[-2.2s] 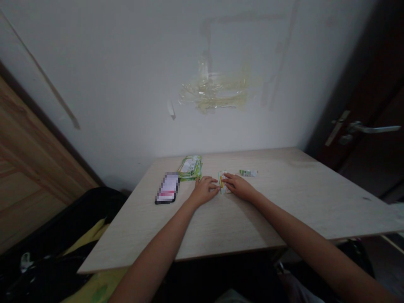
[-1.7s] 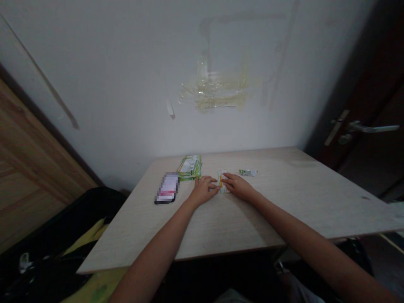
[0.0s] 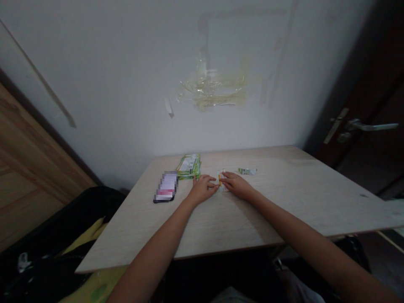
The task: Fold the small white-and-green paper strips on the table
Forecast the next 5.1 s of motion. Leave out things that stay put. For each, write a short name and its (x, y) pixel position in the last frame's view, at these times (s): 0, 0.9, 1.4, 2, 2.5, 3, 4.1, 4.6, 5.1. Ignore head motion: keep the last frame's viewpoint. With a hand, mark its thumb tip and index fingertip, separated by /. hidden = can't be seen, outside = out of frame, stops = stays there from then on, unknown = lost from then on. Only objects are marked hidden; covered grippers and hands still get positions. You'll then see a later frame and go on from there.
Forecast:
left hand: (218, 187)/(218, 189) (218, 187)/(222, 185) (219, 182)/(222, 179) stops
right hand: (224, 184)/(219, 181) (224, 184)/(221, 177) (223, 183)/(221, 176) (226, 180)/(222, 177) (228, 177)/(225, 180) (227, 175)/(226, 177) (226, 173)/(225, 173) (227, 176)/(224, 175) (228, 182)/(224, 177)

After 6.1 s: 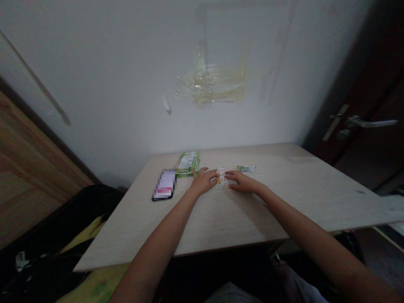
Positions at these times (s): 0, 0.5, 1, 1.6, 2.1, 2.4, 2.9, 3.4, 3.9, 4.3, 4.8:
right hand: (230, 186)/(223, 177) (229, 188)/(224, 179) (228, 179)/(225, 179) (229, 182)/(224, 178) (231, 189)/(225, 178) (230, 187)/(226, 179) (229, 177)/(227, 176) (229, 179)/(227, 175) (230, 188)/(226, 178) (230, 189)/(227, 182) (229, 184)/(227, 184)

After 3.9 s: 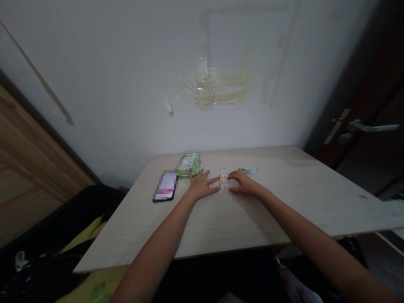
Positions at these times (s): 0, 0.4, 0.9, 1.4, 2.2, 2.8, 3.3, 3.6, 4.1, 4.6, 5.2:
right hand: (231, 190)/(227, 180) (231, 191)/(228, 184) (230, 186)/(228, 186) (228, 180)/(226, 180) (226, 174)/(223, 173) (225, 178)/(224, 175) (226, 184)/(223, 176) (227, 188)/(223, 178) (228, 197)/(223, 179) (229, 186)/(226, 185) (226, 178)/(224, 178)

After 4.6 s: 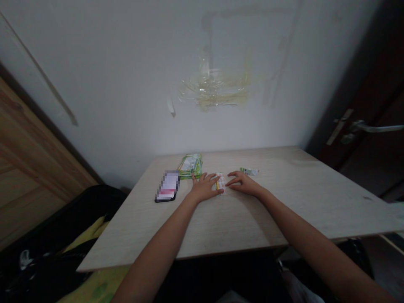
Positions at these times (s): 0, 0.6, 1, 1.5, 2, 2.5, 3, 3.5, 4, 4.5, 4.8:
right hand: (231, 186)/(228, 185) (228, 179)/(225, 179) (226, 177)/(223, 173) (226, 178)/(223, 172) (225, 187)/(223, 181) (226, 186)/(222, 181) (225, 187)/(222, 183) (223, 186)/(222, 182) (228, 179)/(224, 180) (233, 180)/(230, 172) (231, 182)/(225, 180)

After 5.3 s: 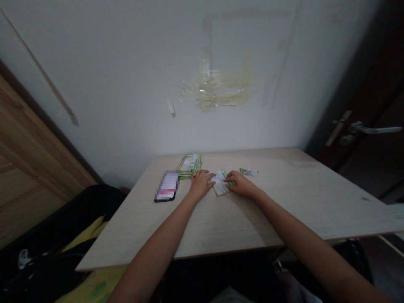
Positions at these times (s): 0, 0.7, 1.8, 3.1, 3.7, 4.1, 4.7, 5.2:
left hand: (214, 182)/(215, 176) (219, 192)/(217, 180) (215, 181)/(211, 180) (218, 183)/(219, 179) (220, 184)/(218, 179) (213, 183)/(218, 179) (215, 186)/(216, 180) (216, 186)/(216, 180)
right hand: (228, 186)/(223, 182) (228, 195)/(222, 183) (229, 180)/(230, 182) (224, 183)/(223, 181) (224, 183)/(223, 179) (230, 184)/(224, 180) stops

